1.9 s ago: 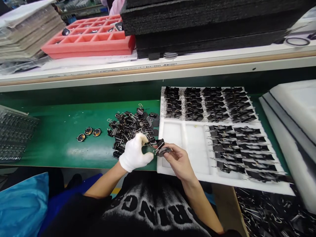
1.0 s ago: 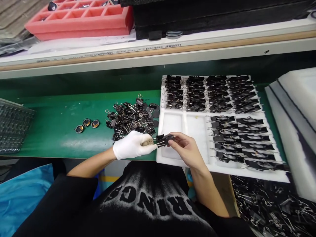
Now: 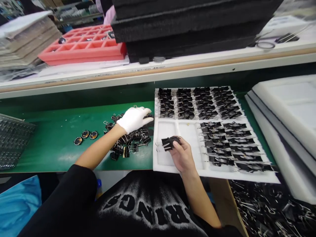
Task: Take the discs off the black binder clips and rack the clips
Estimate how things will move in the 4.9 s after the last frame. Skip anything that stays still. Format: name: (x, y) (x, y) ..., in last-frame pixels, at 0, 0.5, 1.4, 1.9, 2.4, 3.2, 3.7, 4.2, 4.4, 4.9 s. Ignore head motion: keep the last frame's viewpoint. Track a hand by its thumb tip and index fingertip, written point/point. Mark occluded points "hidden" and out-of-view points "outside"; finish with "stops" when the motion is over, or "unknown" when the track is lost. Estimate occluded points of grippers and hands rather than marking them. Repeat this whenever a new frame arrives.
round watch case with dark disc: (174, 141) (157, 150) (152, 144) (153, 145) (156, 142) (159, 139) (160, 140) (191, 154) (219, 161) (226, 164)
black binder clip: (167, 144) (151, 151) hidden hidden (155, 144) (160, 142) (161, 143) (197, 157) (229, 165) (232, 166)
black binder clip: (150, 116) (151, 141) (142, 137) hidden hidden (156, 134) (157, 135) (186, 151) (212, 157) (218, 163)
left hand: (153, 120)/(151, 114) (154, 135)/(151, 135) (132, 111)/(141, 130) (149, 120)/(151, 137) unknown
right hand: (172, 141)/(171, 139) (155, 151)/(152, 148) (147, 145)/(147, 142) (148, 147)/(150, 133) (150, 144)/(152, 132) (151, 139)/(154, 131) (153, 139)/(153, 137) (193, 157)/(202, 147) (219, 172)/(246, 170) (244, 174)/(243, 171)

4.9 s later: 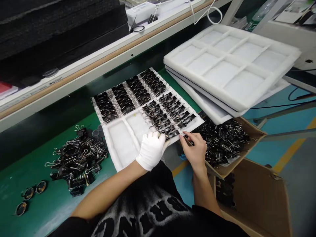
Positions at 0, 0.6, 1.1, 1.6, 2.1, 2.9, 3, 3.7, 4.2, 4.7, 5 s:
left hand: (168, 140)/(161, 140) (168, 139)/(162, 140) (169, 140)/(161, 140) (178, 138)/(168, 134) (179, 140)/(174, 129) (165, 142)/(160, 144) (165, 143)/(160, 144) (142, 173)/(142, 169) (34, 195)/(30, 188) (39, 189)/(38, 183) (57, 187)/(47, 179)
right hand: (182, 134)/(183, 132) (181, 135)/(180, 126) (179, 134)/(179, 127) (180, 134)/(180, 127) (180, 135)/(181, 129) (181, 132)/(184, 136) (181, 134)/(183, 137) (184, 134)/(183, 131) (134, 154)/(129, 152) (103, 141)/(102, 142) (104, 140)/(101, 140)

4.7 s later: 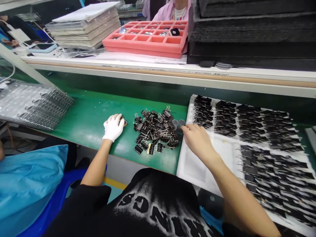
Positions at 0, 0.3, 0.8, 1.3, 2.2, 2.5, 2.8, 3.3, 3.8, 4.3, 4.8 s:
round watch case: (124, 123) (125, 124) (124, 121) (161, 131) (183, 150) (184, 147) (186, 150) (196, 155) (213, 142) (201, 140) (202, 147)
dark round disc: hidden (176, 124) (182, 123) (170, 138) (183, 148) (184, 145) (186, 148) (195, 154) (212, 141) (201, 139) (201, 146)
black binder clip: hidden hidden hidden hidden (139, 117) (148, 114) (177, 137) (192, 145) (190, 143) (191, 141) (199, 154)
left hand: (122, 120)/(121, 115) (127, 127)/(126, 117) (127, 124)/(126, 121) (158, 124)/(164, 125) (140, 113)/(134, 115) (149, 111)/(143, 117) (175, 136)/(170, 145) (184, 149)/(172, 146) (181, 143)/(171, 146) (184, 144)/(172, 149) (171, 112)/(169, 111)
right hand: (186, 133)/(181, 131) (176, 129)/(173, 126) (184, 124)/(181, 122) (174, 139)/(174, 133) (185, 150)/(183, 147) (184, 146)/(180, 140) (187, 151)/(184, 146) (196, 156)/(192, 151) (215, 143)/(208, 141) (203, 141)/(198, 140) (205, 144)/(197, 145)

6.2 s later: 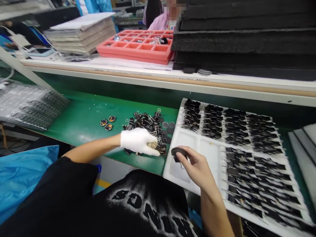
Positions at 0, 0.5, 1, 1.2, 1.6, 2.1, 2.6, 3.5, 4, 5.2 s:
round watch case: (180, 153) (180, 152) (180, 154) (181, 154) (183, 149) (191, 153) (217, 140) (214, 141) (213, 144) (213, 144)
dark round disc: (180, 152) (180, 151) (180, 153) (181, 153) (184, 147) (191, 152) (218, 140) (215, 141) (213, 144) (213, 144)
black binder clip: (177, 157) (184, 156) (185, 156) (185, 157) (189, 153) (196, 155) (225, 143) (221, 144) (220, 146) (220, 146)
black binder clip: (161, 149) (172, 148) (175, 151) (176, 151) (178, 144) (185, 152) (211, 139) (208, 139) (206, 143) (206, 143)
round watch case: hidden hidden hidden hidden hidden hidden (110, 126) (110, 126) (110, 126) (118, 131)
left hand: (158, 155)/(149, 149) (169, 152)/(158, 148) (170, 153)/(159, 151) (172, 154)/(159, 151) (175, 145)/(163, 146) (193, 148)/(180, 154) (211, 142)/(204, 139) (208, 142)/(200, 137) (181, 139)/(182, 130) (124, 133)/(115, 119)
right hand: (176, 154)/(172, 152) (176, 155)/(174, 146) (178, 155)/(176, 142) (178, 156)/(176, 142) (178, 152)/(181, 141) (194, 154)/(189, 151) (197, 169)/(198, 160) (196, 168)/(195, 162) (193, 172)/(193, 166) (165, 130)/(166, 126)

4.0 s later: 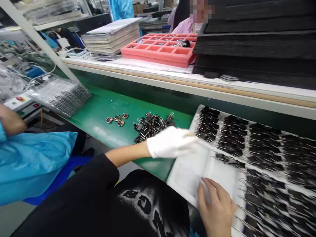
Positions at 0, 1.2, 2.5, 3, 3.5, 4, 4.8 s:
round watch case: (121, 123) (129, 127) (173, 147) (173, 145) (178, 146) (182, 148) (166, 143)
dark round disc: hidden (176, 131) (173, 147) (173, 145) (178, 146) (182, 147) (166, 142)
black binder clip: hidden hidden (146, 115) (171, 135) (174, 135) (179, 144) (174, 146)
left hand: (192, 146)/(195, 137) (134, 130)/(128, 115) (144, 115)/(141, 119) (159, 121)/(170, 121) (173, 111)/(174, 129) (184, 125)/(182, 135) (162, 127)/(157, 135)
right hand: (201, 184)/(202, 178) (175, 134)/(177, 130) (172, 147)/(172, 145) (170, 147)/(170, 143) (175, 149)/(177, 143) (179, 152)/(181, 144) (164, 144)/(168, 140)

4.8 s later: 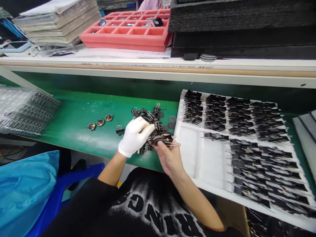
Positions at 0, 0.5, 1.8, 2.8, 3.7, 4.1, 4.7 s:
round watch case: (159, 140) (175, 144) (175, 147) (179, 147) (215, 159) (207, 155) (219, 157)
dark round disc: (159, 139) (175, 143) (175, 147) (180, 147) (215, 157) (207, 153) (220, 155)
black binder clip: (168, 140) (181, 149) (180, 155) (184, 155) (224, 164) (213, 161) (229, 163)
black binder clip: (154, 130) (171, 134) (164, 135) (175, 140) (208, 153) (200, 149) (212, 152)
left hand: (151, 124)/(148, 133) (166, 112)/(169, 126) (164, 108)/(164, 126) (179, 119)/(181, 134) (212, 141)/(207, 149) (204, 127)/(201, 139) (218, 159)/(215, 154)
right hand: (157, 141)/(160, 136) (169, 143)/(176, 143) (169, 146)/(176, 146) (178, 147)/(180, 148) (217, 166)/(219, 157) (205, 154)/(204, 153) (220, 160)/(219, 155)

